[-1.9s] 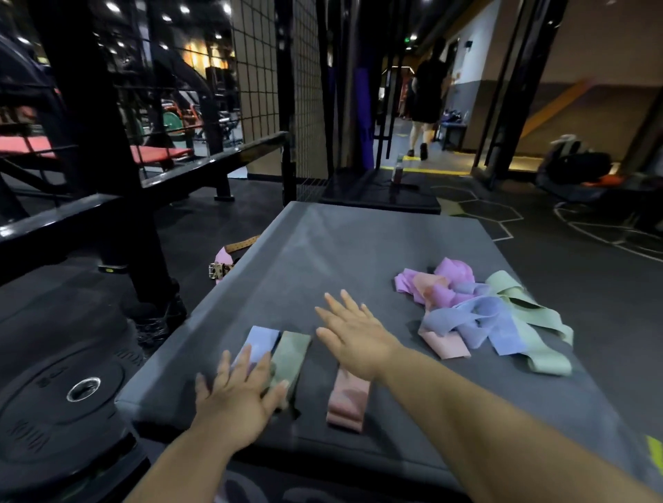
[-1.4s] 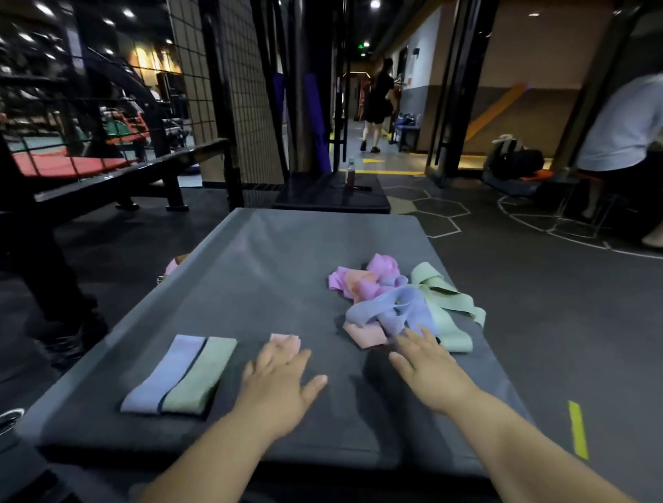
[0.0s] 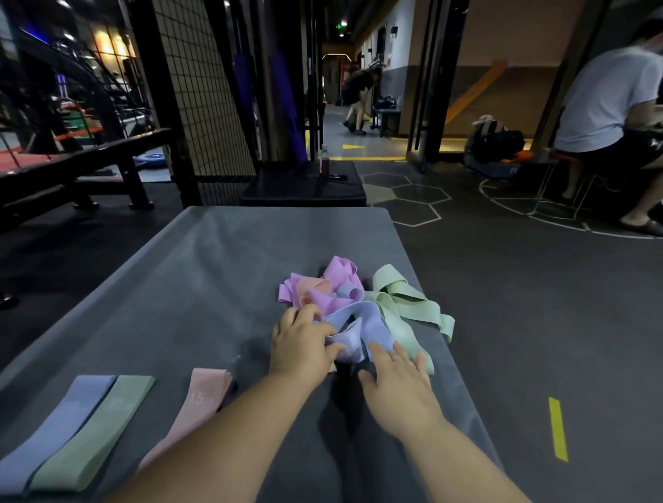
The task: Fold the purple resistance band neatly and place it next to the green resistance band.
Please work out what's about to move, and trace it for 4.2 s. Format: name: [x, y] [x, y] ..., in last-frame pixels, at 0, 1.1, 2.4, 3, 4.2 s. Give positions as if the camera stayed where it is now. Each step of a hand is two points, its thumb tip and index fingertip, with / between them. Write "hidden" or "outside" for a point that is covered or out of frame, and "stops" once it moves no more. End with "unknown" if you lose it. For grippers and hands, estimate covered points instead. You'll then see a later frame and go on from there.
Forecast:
lavender-blue resistance band: [373, 326] [372, 336] [353, 367] [353, 364] [377, 407]
lavender-blue resistance band: [344, 330] [353, 345] [307, 277] [308, 331] [308, 361]
left hand: [343, 337]/[336, 326] [348, 344]/[341, 350] [283, 272]/[291, 274] [292, 309]/[291, 324] [361, 386]/[359, 399]
right hand: [364, 363]/[372, 334] [361, 362]/[380, 382] [371, 380]/[365, 366] [383, 367]/[375, 369] [371, 380]/[377, 381]

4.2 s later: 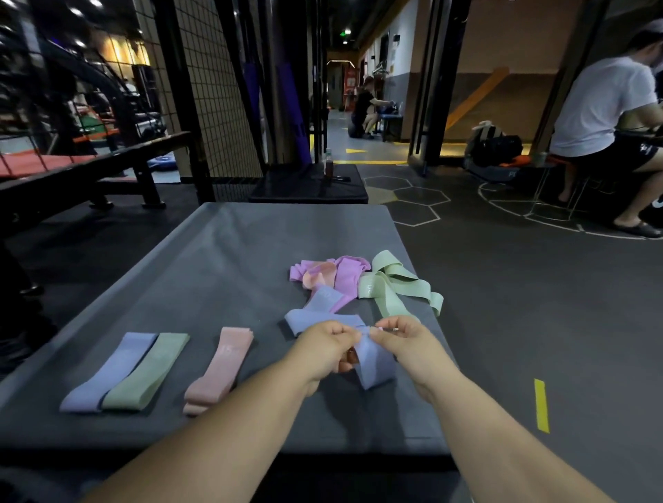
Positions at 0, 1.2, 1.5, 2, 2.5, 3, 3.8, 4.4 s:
lavender-blue resistance band: [373, 358] [339, 363] [345, 361] [355, 361] [350, 356] [355, 374] stops
left hand: [360, 333]/[358, 341] [267, 327]/[273, 329] [270, 333]/[277, 334] [274, 339]/[281, 335] [284, 358]/[298, 342] [290, 365]/[299, 354] [330, 390]/[334, 351] [326, 384]/[323, 349]
right hand: [368, 329]/[373, 330] [396, 391]/[398, 377] [410, 383]/[412, 375] [413, 355]/[419, 356] [420, 366]/[419, 364] [415, 376]/[416, 374] [372, 388]/[376, 347] [402, 377]/[404, 349]

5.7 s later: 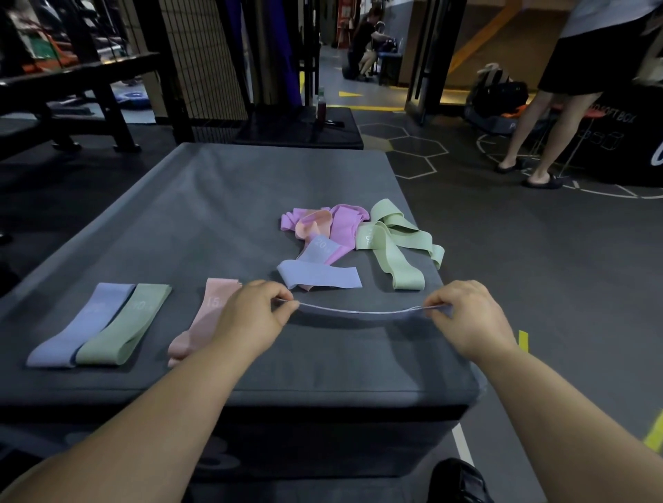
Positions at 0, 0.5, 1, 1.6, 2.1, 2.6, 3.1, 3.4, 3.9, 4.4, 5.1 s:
lavender-blue resistance band: [359, 312] [353, 335] [351, 332] [368, 323] [363, 327] [363, 338] [364, 342] [361, 342] [357, 344] [364, 342] [362, 344]
left hand: [291, 298]/[289, 298] [278, 319]/[285, 306] [332, 331]/[340, 280] [341, 338]/[339, 289] [329, 340]/[331, 299] [339, 364]/[330, 322] [340, 346]/[327, 335] [331, 341]/[327, 332] [328, 339]/[342, 316] [334, 344]/[357, 317] [347, 365]/[349, 319]
right hand: [432, 306]/[425, 306] [412, 333]/[415, 343] [351, 296]/[352, 322] [397, 307]/[394, 320] [402, 311]/[403, 317] [404, 321]/[403, 319] [407, 323]/[401, 318] [407, 323]/[402, 314] [390, 335]/[373, 311] [401, 352]/[382, 307] [397, 354]/[385, 310]

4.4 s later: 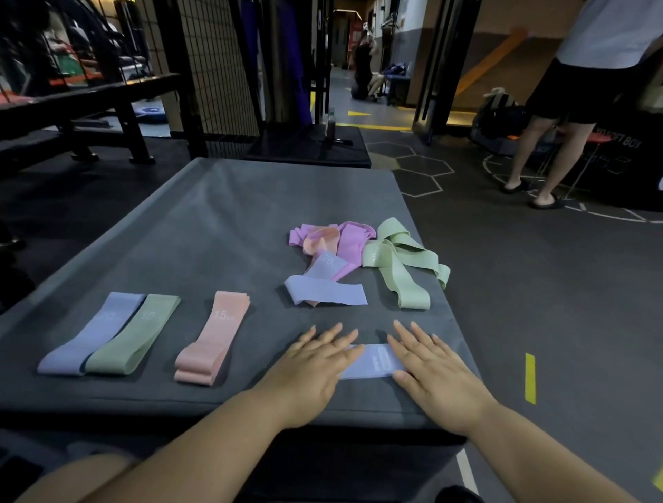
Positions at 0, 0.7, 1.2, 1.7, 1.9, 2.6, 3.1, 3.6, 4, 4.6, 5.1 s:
lavender-blue resistance band: [369, 361] [367, 362] [370, 362] [364, 361] [365, 362] [365, 339] [363, 350] stops
left hand: [339, 362]/[363, 335] [352, 384]/[355, 337] [347, 368]/[353, 333] [326, 351]/[324, 321] [327, 356]/[316, 341] [327, 342]/[324, 323] [318, 363]/[336, 364] [332, 367]/[337, 353] [330, 368]/[341, 348] [332, 351]/[353, 340] [327, 356]/[338, 323]
right hand: [406, 373]/[388, 326] [403, 374]/[391, 329] [404, 362]/[386, 330] [400, 352]/[392, 337] [402, 353]/[395, 338] [408, 338]/[403, 334] [397, 356]/[396, 347] [395, 369]/[392, 351] [398, 364]/[389, 337] [398, 369]/[386, 327] [400, 378]/[397, 323]

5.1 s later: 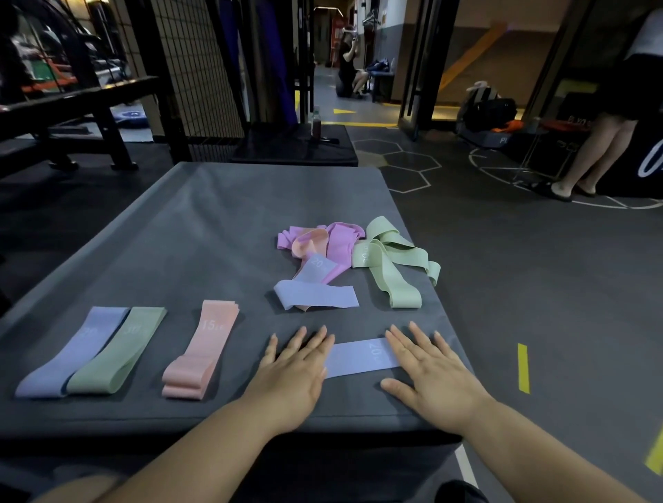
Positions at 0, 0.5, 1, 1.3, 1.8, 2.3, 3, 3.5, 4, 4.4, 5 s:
lavender-blue resistance band: [360, 356] [357, 356] [354, 357] [355, 356] [336, 342] [166, 332] [60, 343] [65, 350] [73, 349] stops
left hand: [319, 361]/[329, 327] [314, 344]/[326, 321] [315, 349]/[312, 335] [314, 350]/[311, 343] [297, 354]/[296, 347] [115, 364]/[115, 363] [10, 372]/[16, 376] [18, 381]/[12, 385] [31, 374]/[57, 361] [62, 372]/[56, 355] [58, 378]/[49, 372]
right hand: [393, 381]/[389, 323] [402, 343]/[387, 327] [399, 351]/[406, 363] [405, 345]/[409, 360] [382, 321]/[382, 325] [219, 291]/[220, 295] [119, 291]/[109, 299] [121, 303]/[109, 308] [118, 302]/[115, 304] [113, 301]/[109, 302] [115, 305]/[110, 311]

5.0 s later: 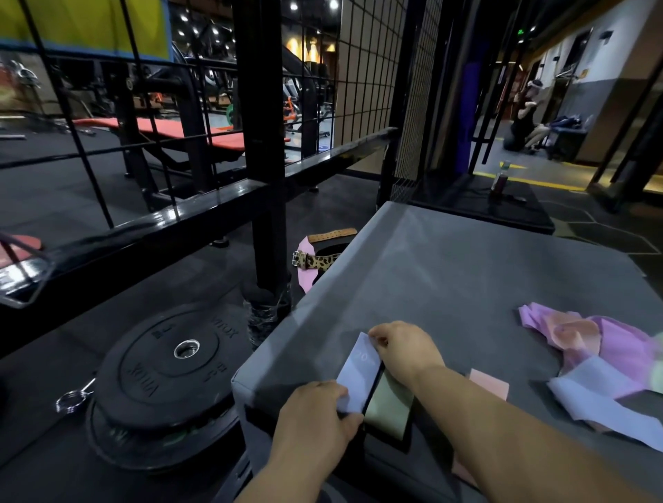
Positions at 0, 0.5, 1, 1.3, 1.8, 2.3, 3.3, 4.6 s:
lavender-blue resistance band: [599, 399] [599, 399] [599, 399] [599, 399] [599, 399] [599, 399] [599, 399] [611, 429]
left hand: [361, 405]/[343, 390] [371, 381]/[351, 368] [374, 414]/[341, 359] [375, 407]/[336, 385] [374, 405]/[339, 360] [367, 387]/[344, 354] [607, 459]/[579, 412] [600, 420]/[588, 414]
right hand: [383, 340]/[372, 342] [362, 357]/[355, 326] [361, 371]/[356, 336] [361, 371]/[356, 335] [359, 372]/[358, 333] [373, 354]/[366, 323] [642, 439]/[637, 407] outside/[651, 425]

